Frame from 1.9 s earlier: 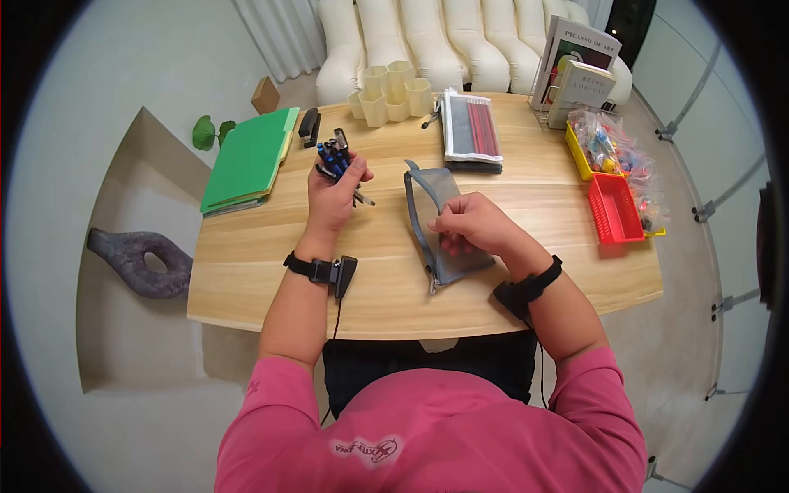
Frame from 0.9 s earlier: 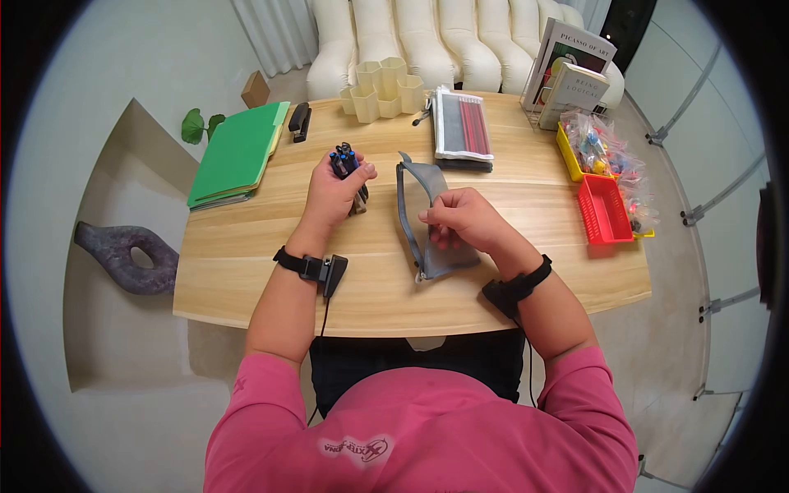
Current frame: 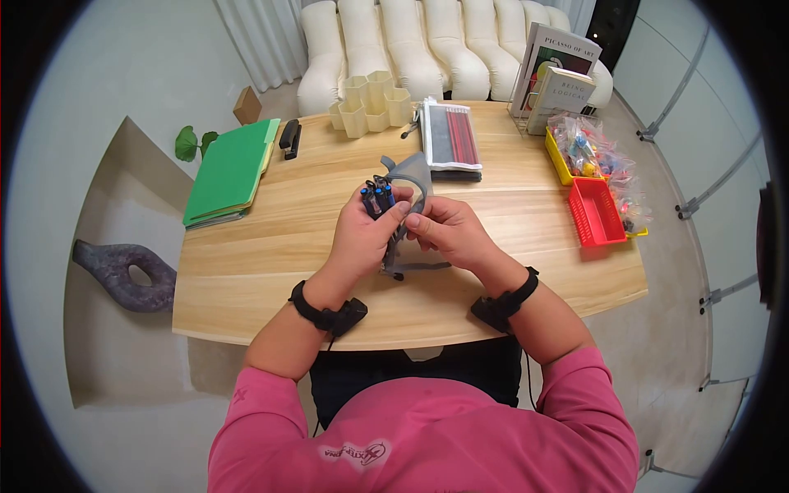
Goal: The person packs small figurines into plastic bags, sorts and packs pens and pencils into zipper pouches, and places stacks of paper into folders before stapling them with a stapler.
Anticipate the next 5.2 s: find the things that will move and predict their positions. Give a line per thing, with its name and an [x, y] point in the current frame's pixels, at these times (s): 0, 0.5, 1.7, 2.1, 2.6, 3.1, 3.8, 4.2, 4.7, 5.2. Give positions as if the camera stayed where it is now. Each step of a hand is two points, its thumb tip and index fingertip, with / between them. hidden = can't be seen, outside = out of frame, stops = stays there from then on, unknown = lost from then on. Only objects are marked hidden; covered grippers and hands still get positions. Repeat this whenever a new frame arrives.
bunch of blue and black pens: [381, 205] [388, 210] [404, 221] [400, 235] [408, 214] [408, 220] [412, 213] [417, 205] [419, 208] [431, 193]
gray mesh zipper pouch: [412, 212] [413, 208] [401, 216] [394, 227] [403, 213] [403, 214] [408, 208] [411, 194] [408, 194] [439, 176]
left hand: [405, 203]/[402, 192] [403, 212]/[398, 185] [411, 223]/[405, 179] [399, 221]/[384, 173] [391, 211]/[382, 166] [386, 204]/[387, 185] [376, 200]/[371, 172] [397, 223]/[397, 199] [389, 229]/[390, 222] [377, 205]/[380, 200]
right hand: [406, 218]/[413, 232] [403, 231]/[414, 238] [408, 246]/[396, 215] [401, 243]/[388, 226] [405, 231]/[393, 214] [403, 225]/[392, 212] [412, 217]/[394, 200] [412, 218]/[403, 200] [411, 225]/[403, 205] [420, 207]/[411, 186]

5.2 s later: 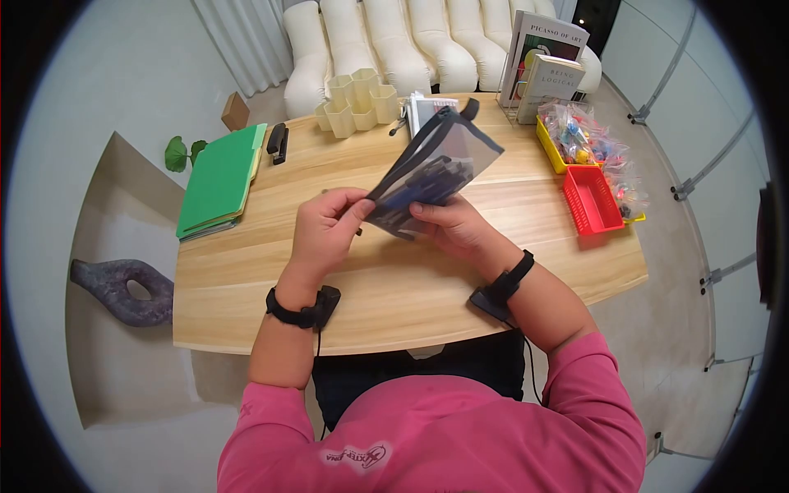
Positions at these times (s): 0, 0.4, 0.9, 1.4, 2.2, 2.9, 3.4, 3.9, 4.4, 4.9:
bunch of blue and black pens: [422, 191] [366, 214] [366, 234] [368, 239] [368, 237] [370, 262] [398, 204] [390, 239] [384, 209] [384, 209]
gray mesh zipper pouch: [429, 173] [377, 202] [372, 220] [375, 226] [374, 228] [371, 248] [385, 193] [379, 232] [379, 212] [379, 212]
left hand: [367, 207]/[370, 201] [327, 192]/[331, 185] [337, 218]/[339, 201] [333, 209]/[333, 188] [363, 255]/[357, 205] [366, 244]/[359, 231] [372, 218]/[368, 185] [369, 222]/[366, 222] [387, 264]/[376, 258] [353, 257]/[346, 249]
right hand: [411, 206]/[401, 185] [417, 202]/[415, 179] [412, 216]/[410, 196] [412, 221]/[425, 182] [414, 228]/[427, 184] [414, 231]/[412, 209] [399, 236]/[384, 201] [400, 237]/[399, 211] [408, 260]/[396, 238] [408, 265]/[396, 255]

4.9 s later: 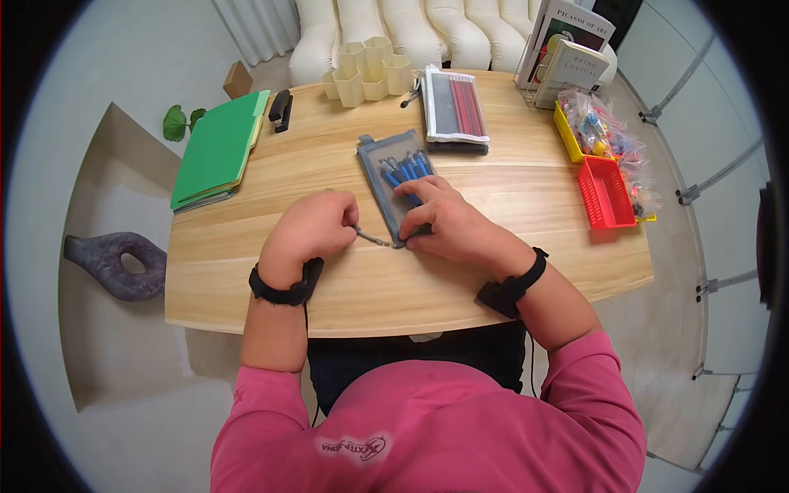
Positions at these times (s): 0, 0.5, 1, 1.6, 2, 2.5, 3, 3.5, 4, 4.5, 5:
bunch of blue and black pens: [412, 182] [412, 182] [412, 182] [412, 182] [412, 182] [412, 182] [412, 182] [412, 182] [410, 204] [407, 181] [407, 191]
left hand: [358, 234]/[350, 225] [391, 258]/[378, 241] [378, 241]/[372, 239] [378, 245]/[370, 242] [377, 241]/[368, 239] [377, 243]/[369, 240] [362, 213]/[357, 212] [345, 163]/[331, 171] [404, 204]/[381, 179] [391, 194]/[395, 173] [398, 201]/[400, 192]
right hand: [417, 246]/[405, 234] [417, 250]/[404, 236] [419, 256]/[406, 242] [418, 262]/[398, 247] [419, 261]/[400, 251] [418, 261]/[398, 250] [416, 265]/[395, 254] [412, 263]/[393, 246] [423, 213]/[424, 205] [415, 197]/[411, 193] [413, 198]/[411, 199]

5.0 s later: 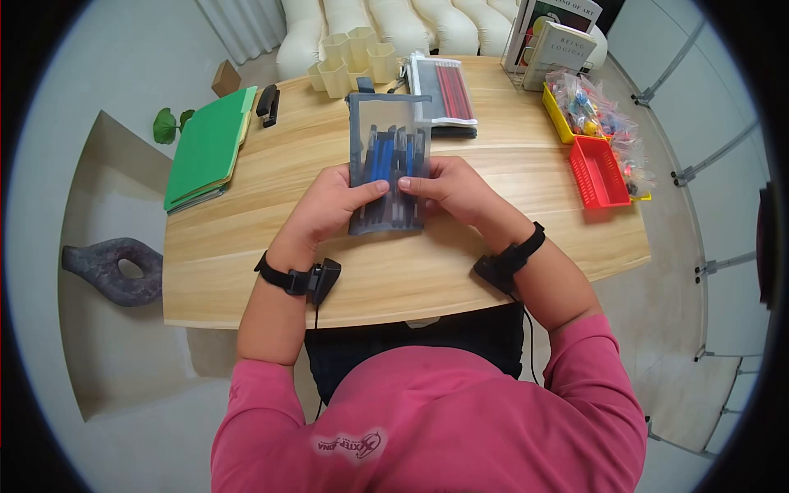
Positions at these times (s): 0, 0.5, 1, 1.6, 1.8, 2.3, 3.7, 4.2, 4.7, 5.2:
bunch of blue and black pens: [391, 173] [395, 166] [395, 166] [392, 170] [395, 172] [395, 162] [407, 144] [450, 73] [447, 90] [446, 87]
gray mesh zipper pouch: [388, 163] [387, 153] [390, 154] [387, 157] [390, 160] [388, 148] [405, 132] [449, 69] [445, 85] [444, 83]
white mesh pouch of red pencils: [444, 91] [444, 91] [444, 91] [444, 91] [444, 91] [444, 91] [444, 91] [444, 91] [444, 91] [456, 111]
left hand: [386, 187]/[388, 178] [386, 186]/[388, 172] [391, 186]/[391, 161] [370, 211]/[371, 188] [372, 210]/[373, 181] [384, 198]/[382, 187] [385, 146]/[389, 144] [437, 73]/[431, 75] [431, 90]/[413, 84] [432, 98]/[420, 111]
right hand: [401, 183]/[399, 184] [403, 185]/[396, 174] [404, 185]/[395, 171] [402, 188]/[393, 170] [404, 190]/[394, 172] [405, 192]/[397, 177] [420, 153]/[425, 158] [458, 82]/[467, 89] [455, 94]/[470, 99] [460, 96]/[465, 105]

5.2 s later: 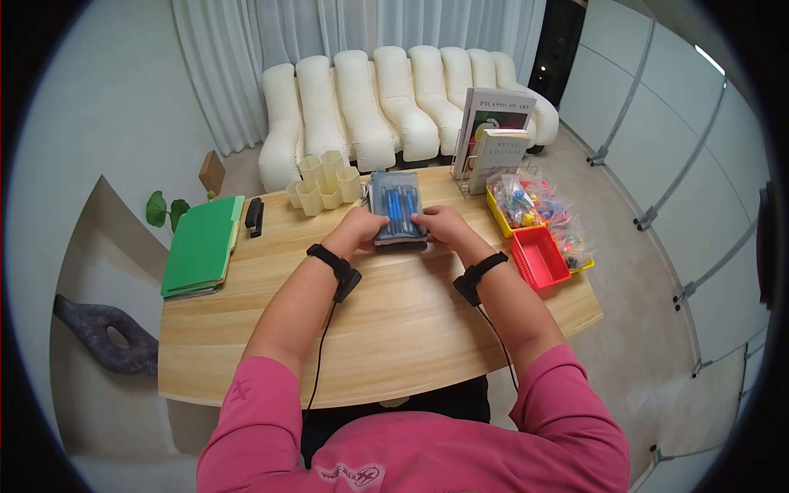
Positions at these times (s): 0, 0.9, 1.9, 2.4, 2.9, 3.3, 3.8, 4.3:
bunch of blue and black pens: [398, 210] [418, 203] [443, 185] stops
gray mesh zipper pouch: [397, 206] [416, 199] [439, 182] stops
white mesh pouch of red pencils: [399, 239] [418, 229] [442, 206] hidden hidden hidden hidden hidden
dark mesh zipper pouch: [401, 246] [422, 237] [445, 214] [440, 226] stops
left hand: [389, 218]/[380, 228] [411, 213]/[406, 221] [440, 197]/[433, 203] [397, 203]/[390, 220] [192, 249]/[183, 252] [193, 270]/[180, 271] [198, 276]/[183, 273] [195, 277]/[176, 273]
right hand: [411, 214]/[417, 220] [430, 208]/[442, 224] [458, 190]/[468, 200] [420, 187]/[442, 174] [382, 271]/[381, 283] stops

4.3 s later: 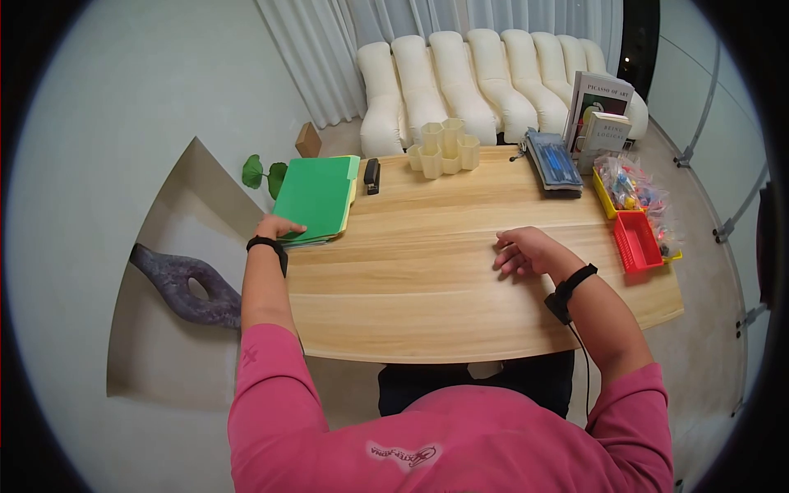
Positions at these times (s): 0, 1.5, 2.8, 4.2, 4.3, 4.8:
green and yellow folder stack: [316, 197] [382, 179] [399, 280] [379, 289] stops
green-topped folder stack: hidden [292, 210] [292, 210] [292, 210] [292, 210] [316, 195]
left hand: [302, 229]/[280, 226] [328, 247]/[318, 223] [357, 275]/[355, 261] [293, 224]/[281, 225] stops
right hand: [500, 236]/[500, 247] [442, 234]/[456, 201] [436, 277]/[442, 278] [448, 261]/[466, 281] stops

